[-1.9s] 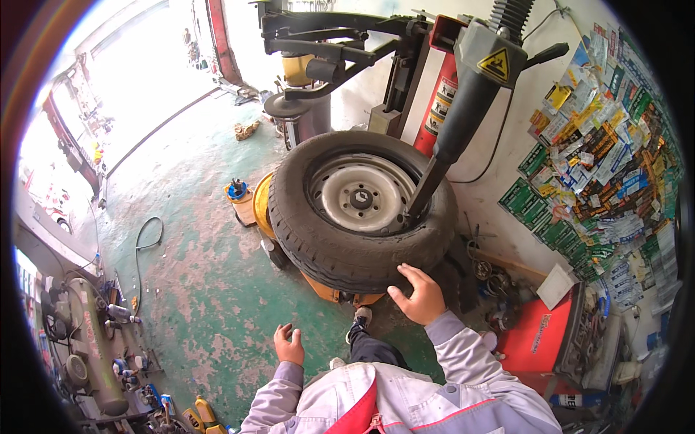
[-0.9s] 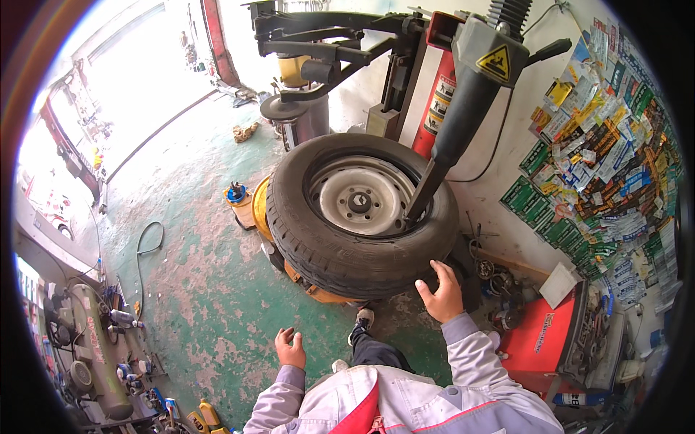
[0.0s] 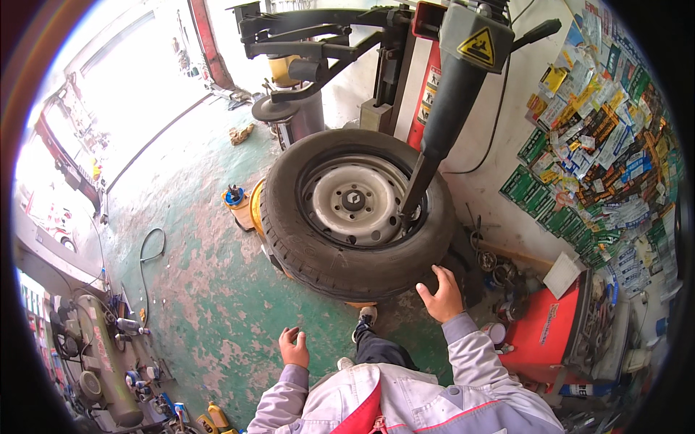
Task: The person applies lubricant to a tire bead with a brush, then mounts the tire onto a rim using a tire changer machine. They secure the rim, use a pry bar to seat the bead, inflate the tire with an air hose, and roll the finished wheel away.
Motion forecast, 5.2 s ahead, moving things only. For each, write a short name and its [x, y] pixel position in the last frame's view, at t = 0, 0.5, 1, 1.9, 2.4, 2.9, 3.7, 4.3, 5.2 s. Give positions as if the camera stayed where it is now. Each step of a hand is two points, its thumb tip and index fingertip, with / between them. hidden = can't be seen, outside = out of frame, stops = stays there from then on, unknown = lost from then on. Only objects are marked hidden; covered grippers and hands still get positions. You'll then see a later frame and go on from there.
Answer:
left hand: [301, 333]/[296, 328] [302, 333]/[297, 327] [296, 318]/[290, 307] [361, 303]/[394, 275] [366, 308]/[393, 296] [376, 314]/[399, 301] [380, 319]/[401, 304] [380, 318]/[401, 304] [367, 319]/[384, 307]
right hand: [420, 286]/[435, 266] [421, 289]/[438, 270] [426, 281]/[443, 268] [454, 242]/[446, 250] [449, 241]/[440, 243] [452, 242]/[441, 243] [452, 242]/[442, 244] [450, 243]/[439, 243] [441, 242]/[434, 239]

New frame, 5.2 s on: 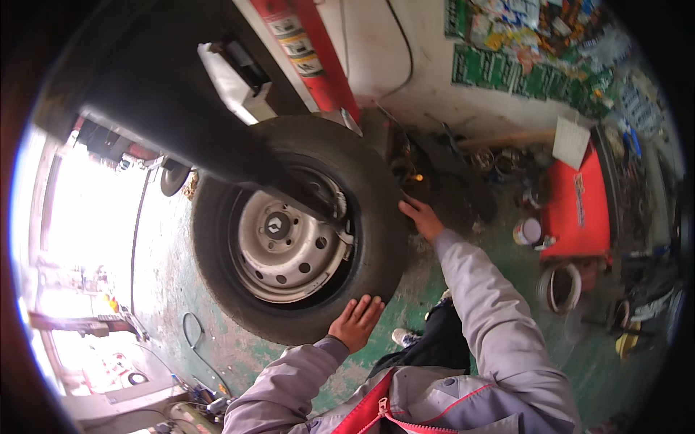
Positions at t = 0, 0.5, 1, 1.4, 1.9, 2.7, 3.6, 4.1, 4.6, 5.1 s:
steel pry bar: hidden [394, 271] [384, 282] [421, 294] [546, 324] [398, 250] [460, 280] [424, 300] [337, 357] [340, 352]
left hand: [370, 325]/[380, 306] [360, 339]/[363, 324] [357, 343]/[364, 327] [366, 323]/[374, 309] [374, 315]/[387, 295] [378, 313]/[390, 292] unknown
right hand: [404, 201]/[399, 195] [396, 268]/[402, 273] [381, 292]/[383, 300] [424, 294]/[414, 298] [557, 321]/[553, 316] [387, 236]/[389, 241] [515, 289]/[501, 286] [470, 292]/[459, 297] [343, 374]/[329, 363] [368, 362]/[343, 347]

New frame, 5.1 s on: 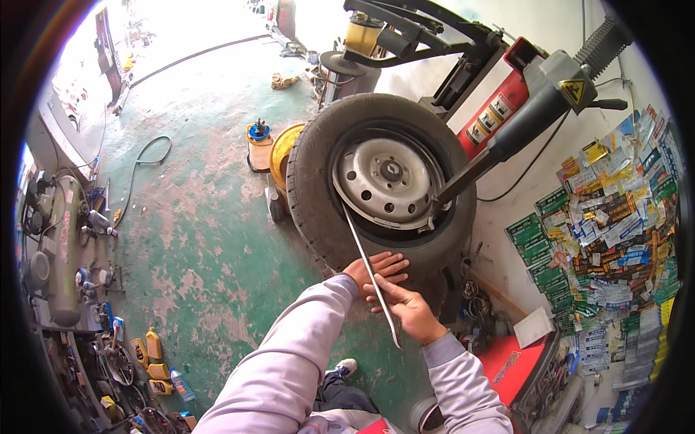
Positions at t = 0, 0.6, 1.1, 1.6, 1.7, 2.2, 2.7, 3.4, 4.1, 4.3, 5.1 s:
black tire on silver steel rim: [383, 186] [381, 185] [381, 185] [381, 185] [381, 185] [381, 185] [381, 185] [381, 199] [378, 205] stops
steel pry bar: [371, 276] [367, 266] [321, 242] [274, 218] [275, 213] [274, 205] [266, 207] [274, 214] [260, 212] [260, 203] [279, 166]
left hand: [385, 288]/[405, 275] [389, 291]/[409, 276] [379, 284]/[400, 274] [203, 237]/[213, 233] [220, 223]/[224, 215] [243, 227]/[222, 244] [230, 235]/[212, 247] [229, 243]/[215, 252] [212, 227]/[202, 227] [210, 211]/[200, 208] [233, 152]/[225, 149]
right hand: [388, 300]/[375, 274] [365, 283]/[366, 265] [311, 245]/[325, 231] [261, 216]/[289, 215] [253, 214]/[280, 216] [255, 199]/[244, 221] [243, 207]/[234, 227] [463, 250]/[462, 265] [445, 263]/[456, 279] [437, 269]/[448, 288] [410, 281]/[413, 306]

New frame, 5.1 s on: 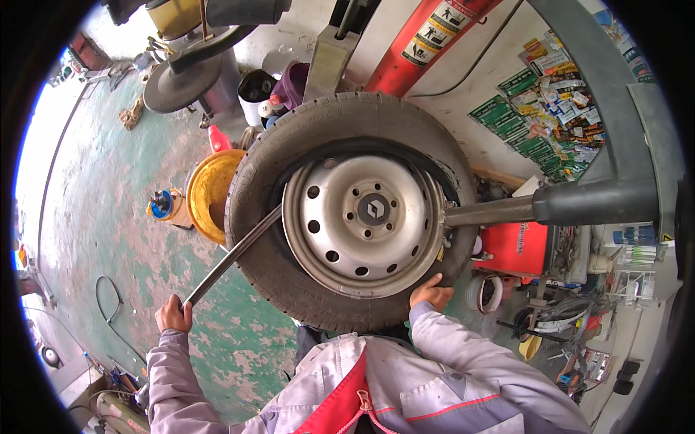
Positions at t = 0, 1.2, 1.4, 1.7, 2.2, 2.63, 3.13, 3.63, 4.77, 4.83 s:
black tire on silver steel rim: [356, 210] [361, 209] [362, 209] [364, 210] [370, 208] [372, 209] [389, 223] stops
steel pry bar: [230, 259] [221, 169] [226, 156] [233, 142] [251, 112] [269, 92] [314, 80] [346, 77] [427, 98] [426, 96]
left hand: [186, 302]/[178, 308] [154, 166]/[152, 173] [157, 148]/[154, 151] [163, 128]/[160, 125] [187, 81]/[154, 83] [226, 52]/[204, 61] [305, 62]/[308, 66] [342, 64]/[345, 70] [431, 92]/[427, 93] [433, 93]/[428, 90]
right hand: [438, 275]/[449, 289] [445, 269]/[459, 279] [443, 265]/[466, 275] [432, 277]/[456, 289] [404, 303]/[436, 308] [405, 328]/[413, 319] [435, 346]/[438, 353] [423, 326]/[421, 329] [395, 388]/[394, 391] [394, 390]/[394, 394]

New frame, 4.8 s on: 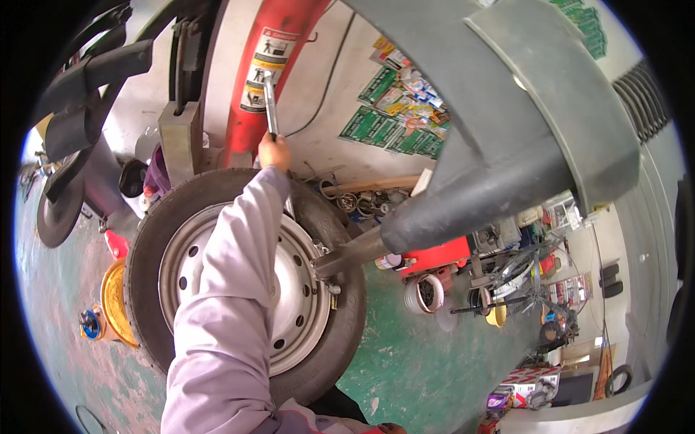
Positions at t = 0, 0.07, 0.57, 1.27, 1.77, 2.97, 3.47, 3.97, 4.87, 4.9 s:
steel pry bar: [277, 143] [276, 142] [234, 128] [326, 410] [345, 367] hidden hidden hidden hidden hidden
gray tire changer mounting arm with locking lever: [521, 179] [521, 179] [521, 179] [521, 179] [521, 179] [521, 179] [534, 166] [581, 203] [560, 154] [560, 154]
left hand: [279, 136]/[277, 138] [281, 137]/[276, 135] [221, 94]/[222, 96] [344, 409]/[337, 386] [327, 367]/[316, 349] [340, 362]/[316, 340] unknown
right hand: [373, 424]/[376, 426] [375, 426]/[379, 428] [375, 409]/[377, 411] [379, 404]/[373, 381] [362, 376]/[366, 376] [426, 131]/[403, 127] [564, 32]/[560, 34] [569, 155]/[543, 168] [326, 354]/[325, 318] [325, 353]/[325, 316]

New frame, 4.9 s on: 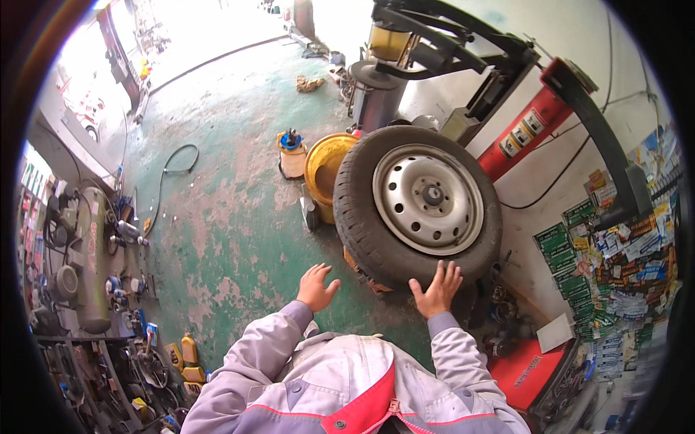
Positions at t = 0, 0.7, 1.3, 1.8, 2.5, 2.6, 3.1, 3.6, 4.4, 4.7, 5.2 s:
left hand: [337, 284]/[328, 268] [346, 280]/[346, 266] [415, 258]/[416, 239] [427, 267]/[411, 240] [427, 271]/[407, 244] [427, 272]/[406, 244] [426, 270]/[406, 244] [427, 271]/[405, 244] [427, 271]/[405, 245] [427, 270]/[408, 245] [420, 268]/[420, 250]
right hand: [415, 281]/[445, 261] [408, 282]/[442, 261] [436, 302]/[449, 294] [423, 274]/[420, 276] [414, 272]/[410, 275] [416, 273]/[413, 276] [426, 271]/[426, 269] [420, 266]/[419, 267] [421, 262]/[421, 267] [449, 271]/[446, 270] [487, 267]/[484, 264]

